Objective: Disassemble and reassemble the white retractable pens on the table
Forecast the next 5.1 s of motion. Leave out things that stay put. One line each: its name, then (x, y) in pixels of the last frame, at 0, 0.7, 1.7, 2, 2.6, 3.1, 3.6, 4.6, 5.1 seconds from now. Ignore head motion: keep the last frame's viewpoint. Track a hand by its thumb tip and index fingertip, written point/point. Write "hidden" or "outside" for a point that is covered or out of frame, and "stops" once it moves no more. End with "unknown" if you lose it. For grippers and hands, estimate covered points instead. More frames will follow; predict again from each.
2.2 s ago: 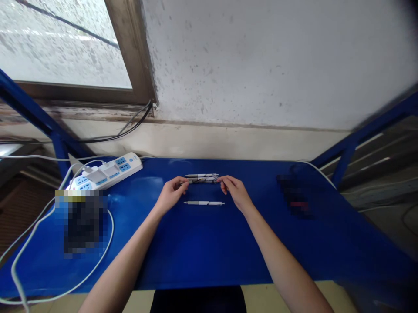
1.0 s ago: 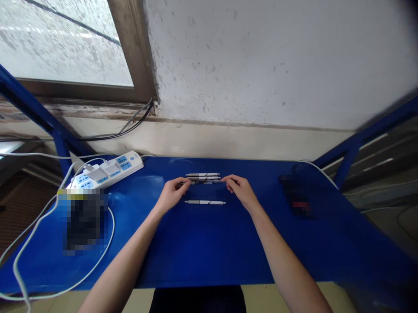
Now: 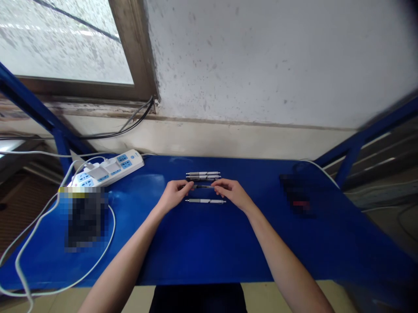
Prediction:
dark retractable pen: (204, 186) (204, 185) (205, 186) (205, 186) (205, 186) (208, 181) (209, 183) (206, 196) (206, 196)
dark pen with translucent barrel: (203, 178) (203, 178) (203, 178) (203, 178) (203, 178) hidden hidden (204, 180) (203, 187)
left hand: (194, 183)/(193, 191) (195, 184)/(195, 189) (196, 186)/(194, 191) (196, 185)/(194, 191) (196, 187)/(193, 193) (195, 184)/(194, 187) (196, 186)/(195, 190) (187, 185)/(190, 181) (187, 187)/(191, 185)
right hand: (215, 187)/(211, 186) (217, 183)/(213, 187) (218, 182)/(215, 186) (218, 182)/(215, 186) (218, 181)/(215, 186) (228, 174)/(216, 177) (227, 175)/(217, 179) (222, 183)/(219, 180) (218, 187)/(217, 186)

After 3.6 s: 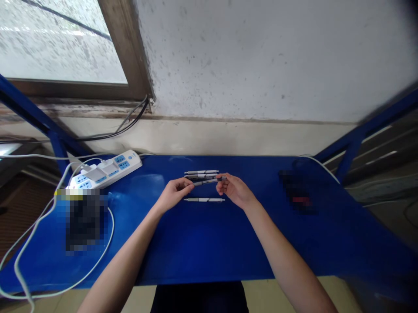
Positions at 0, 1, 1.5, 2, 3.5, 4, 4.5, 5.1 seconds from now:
dark retractable pen: (207, 182) (203, 194) stops
dark pen with translucent barrel: hidden (202, 179) (202, 185) (202, 188) (202, 182) stops
left hand: (194, 185)/(193, 189) (185, 184)/(188, 180) (186, 187)/(189, 184) (189, 184)/(191, 184) (191, 184)/(192, 184) (191, 185)/(192, 184) (191, 180)/(188, 191) (191, 182)/(191, 188)
right hand: (225, 173)/(215, 178) (221, 181)/(218, 178) (217, 186)/(215, 184) (216, 183)/(217, 183) (245, 261)/(237, 258) unknown

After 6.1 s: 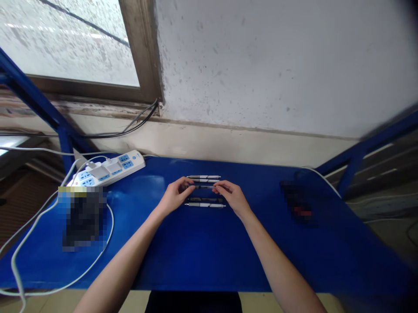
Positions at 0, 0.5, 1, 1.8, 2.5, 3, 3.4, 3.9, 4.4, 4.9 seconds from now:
dark pen with translucent barrel: (204, 186) (203, 186) (202, 185) (190, 183) (183, 181) (186, 180) stops
left hand: (194, 186)/(193, 188) (193, 185)/(193, 186) (189, 179)/(186, 193) (187, 181)/(187, 182) (182, 177)/(181, 180) (189, 182)/(184, 182) (186, 179)/(187, 178) (189, 183)/(189, 178) stops
right hand: (216, 186)/(214, 186) (216, 186)/(214, 186) (218, 187)/(216, 185) (223, 184)/(221, 184) (223, 185)/(220, 185) (225, 182)/(225, 184) (227, 181)/(221, 181) (224, 184)/(223, 181) (228, 185)/(228, 185) (224, 187)/(220, 185)

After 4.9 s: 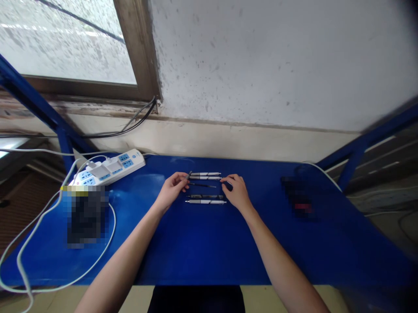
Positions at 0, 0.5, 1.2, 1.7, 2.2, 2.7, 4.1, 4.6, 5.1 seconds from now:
dark pen with translucent barrel: (188, 177) (189, 176) (186, 179) (188, 178) (190, 178) (192, 177) (197, 179) stops
thin pen refill: (203, 185) (203, 185) (203, 185) (210, 180) (209, 179) (210, 178) (213, 177) hidden hidden
left hand: (189, 179)/(189, 177) (189, 180)/(190, 177) (186, 175)/(190, 183) (191, 179)/(187, 178) (191, 179)/(189, 177) (190, 178)/(189, 178) (192, 180)/(191, 180) (192, 181)/(192, 183) (194, 182)/(193, 185)
right hand: (225, 183)/(221, 181) (224, 184)/(220, 180) (214, 188)/(212, 187) (219, 182)/(217, 185) (220, 182)/(218, 184) (222, 181)/(220, 183) (226, 177)/(225, 178) (225, 178)/(222, 178) (223, 179)/(219, 181)

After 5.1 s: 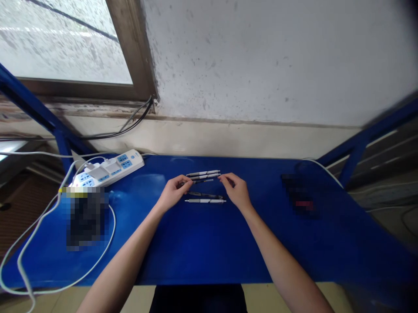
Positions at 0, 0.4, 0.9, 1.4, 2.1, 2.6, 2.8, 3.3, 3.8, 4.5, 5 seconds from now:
left hand: (193, 182)/(192, 185) (190, 178)/(190, 179) (191, 179)/(191, 180) (189, 178)/(190, 180) (189, 179)/(190, 182) (191, 179)/(191, 181) (188, 177)/(189, 179) (187, 176)/(188, 178) (187, 176)/(188, 178) (192, 180)/(190, 191) (192, 179)/(192, 183)
right hand: (222, 178)/(219, 180) (228, 177)/(229, 180) (219, 180)/(214, 183) (221, 179)/(216, 182) (220, 181)/(216, 182) (218, 182)/(214, 182) (222, 180)/(218, 180) (223, 179)/(218, 180) (222, 180)/(217, 182) (218, 181)/(211, 181) (220, 178)/(214, 180)

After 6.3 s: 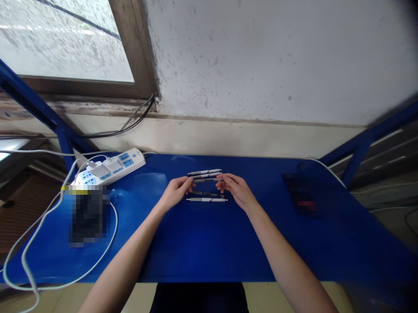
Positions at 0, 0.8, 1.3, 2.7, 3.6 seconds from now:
dark pen with translucent barrel: (206, 180) (207, 180) (210, 176) (207, 190) (207, 190)
left hand: (194, 180)/(195, 186) (196, 181)/(195, 186) (192, 179)/(192, 176) (191, 184)/(194, 184) (190, 182)/(193, 179)
right hand: (224, 176)/(218, 178) (226, 176)/(219, 177) (232, 173)/(216, 174) (222, 180)/(217, 176) (223, 181)/(218, 178)

